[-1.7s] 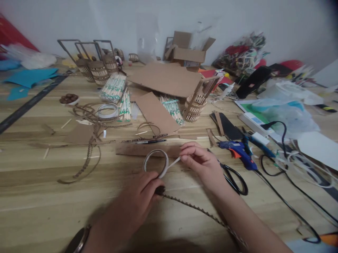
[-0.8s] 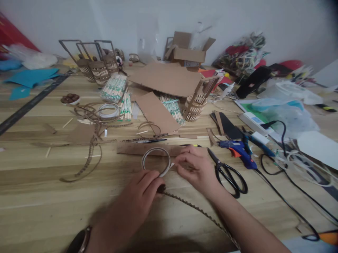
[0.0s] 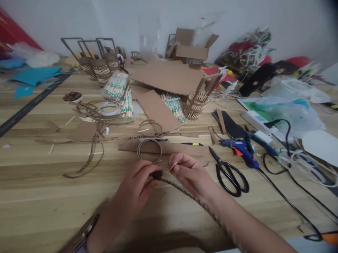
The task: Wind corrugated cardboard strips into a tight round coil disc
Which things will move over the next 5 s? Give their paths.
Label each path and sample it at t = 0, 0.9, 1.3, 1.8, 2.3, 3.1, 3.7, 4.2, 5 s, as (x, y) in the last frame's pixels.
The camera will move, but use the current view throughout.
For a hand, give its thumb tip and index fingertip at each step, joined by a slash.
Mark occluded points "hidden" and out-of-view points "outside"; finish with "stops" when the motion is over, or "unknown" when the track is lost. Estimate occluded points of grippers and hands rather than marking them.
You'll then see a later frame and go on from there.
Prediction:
coiled corrugated cardboard strip: (157, 175) (160, 180) (160, 181) (161, 181) (161, 181) (162, 183) (164, 185) (162, 182) (162, 179)
small white piece of tape: (173, 167) (167, 173) (166, 173) (165, 173) (164, 172) (165, 176) (167, 178) (164, 175) hidden
left hand: (155, 176)/(161, 171) (163, 184)/(162, 175) (158, 182)/(164, 176) (156, 182)/(164, 173) (155, 181)/(164, 173) (157, 188)/(161, 196) (159, 196)/(167, 199) (157, 185)/(162, 190) (157, 178)/(155, 176)
right hand: (172, 168)/(174, 166) (165, 178)/(169, 172) (163, 179)/(168, 171) (163, 179)/(166, 170) (166, 177)/(165, 170) (165, 181)/(164, 174) (166, 183)/(164, 170) (164, 178)/(162, 176) (161, 180)/(155, 174)

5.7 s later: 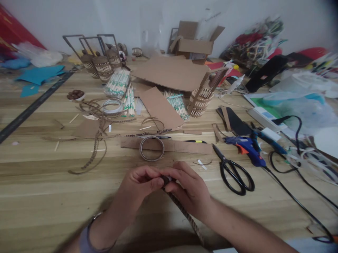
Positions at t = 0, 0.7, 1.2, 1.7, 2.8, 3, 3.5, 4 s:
coiled corrugated cardboard strip: (165, 181) (158, 176) (152, 170) (152, 171) (151, 169) (153, 170) (154, 169) (157, 173)
left hand: (166, 180)/(159, 182) (160, 174)/(152, 176) (154, 170)/(146, 169) (155, 170)/(148, 171) (154, 168)/(148, 169) (156, 170)/(150, 170) (156, 169)/(150, 170) (155, 174)/(152, 175)
right hand: (166, 186)/(156, 169) (172, 203)/(158, 166) unknown

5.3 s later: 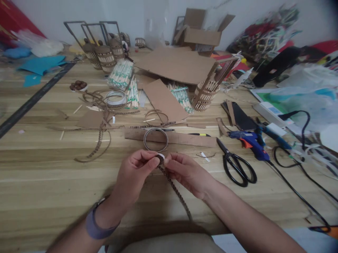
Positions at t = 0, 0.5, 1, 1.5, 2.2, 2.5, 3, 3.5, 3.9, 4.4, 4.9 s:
left hand: (161, 160)/(157, 158) (164, 159)/(157, 162) (167, 162)/(157, 166) (163, 157)/(155, 160) (163, 159)/(158, 161) (164, 160)/(157, 162) (164, 159)/(157, 162) (164, 160)/(158, 162) (165, 160)/(158, 163) (160, 161)/(157, 160) (161, 160)/(158, 160)
right hand: (162, 160)/(170, 167) (164, 160)/(160, 159) (162, 163)/(155, 160) (167, 159)/(161, 162) (167, 159)/(164, 164) (167, 159)/(164, 164) (167, 159)/(164, 164) (169, 159)/(165, 164) (169, 159)/(166, 164) (166, 160)/(161, 163) (167, 159)/(161, 162)

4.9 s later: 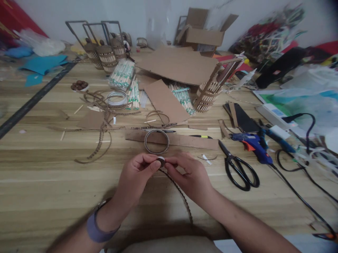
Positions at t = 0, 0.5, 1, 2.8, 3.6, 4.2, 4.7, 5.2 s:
coiled corrugated cardboard strip: (161, 162) (161, 162) (164, 165) (156, 160) (158, 162) (166, 177) (168, 187) (165, 169)
small white piece of tape: (162, 158) (162, 158) (166, 161) hidden (243, 156) stops
left hand: (162, 162)/(159, 163) (162, 161)/(159, 162) (165, 165)/(160, 165) (159, 159)/(151, 160) (160, 160)/(153, 161) (167, 177)/(157, 176) (168, 187)/(161, 188) (162, 171)/(163, 178)
right hand: (168, 162)/(162, 165) (169, 162)/(166, 167) (175, 163)/(174, 168) (187, 167)/(179, 162) (174, 171)/(169, 174) (174, 175)/(175, 181) (169, 186)/(173, 185) (167, 172)/(166, 173)

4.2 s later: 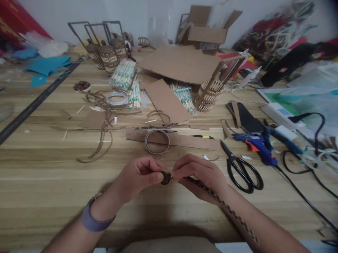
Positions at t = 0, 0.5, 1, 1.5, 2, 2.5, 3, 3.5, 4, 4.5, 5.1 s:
coiled corrugated cardboard strip: (165, 178) (168, 188) (165, 170) (167, 168) (166, 166) (166, 167) (165, 167) (165, 166) (165, 170) (165, 165) (165, 170)
left hand: (167, 178)/(157, 177) (168, 188)/(161, 188) (162, 171)/(163, 179) (161, 168)/(165, 170) (160, 167)/(161, 167) (161, 168)/(165, 167) (161, 168)/(166, 166) (159, 166)/(166, 167) (157, 169)/(168, 168) (161, 167)/(167, 167) (157, 172)/(168, 170)
right hand: (173, 176)/(174, 182) (168, 187)/(172, 186) (167, 172)/(166, 174) (166, 171)/(168, 171) (167, 168)/(169, 169) (167, 168)/(168, 171) (167, 168)/(170, 170) (168, 165)/(170, 174) (169, 170)/(164, 170) (167, 167)/(168, 172) (170, 169)/(164, 169)

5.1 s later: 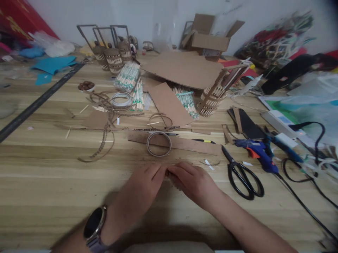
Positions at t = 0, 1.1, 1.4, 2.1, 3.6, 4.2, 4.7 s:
coiled corrugated cardboard strip: (167, 173) (168, 171) (169, 169) (169, 168) (167, 173) (164, 171) (151, 158)
left hand: (159, 174)/(169, 173) (160, 173)/(168, 169) (161, 168)/(169, 169) (161, 168)/(167, 164) (168, 177)/(175, 170) (166, 177)/(170, 161) (148, 161)/(157, 152)
right hand: (171, 172)/(165, 172) (173, 170)/(166, 170) (173, 167)/(170, 171) (170, 169)/(172, 174) (166, 177)/(172, 174) (167, 178)/(170, 178) (164, 158)/(162, 151)

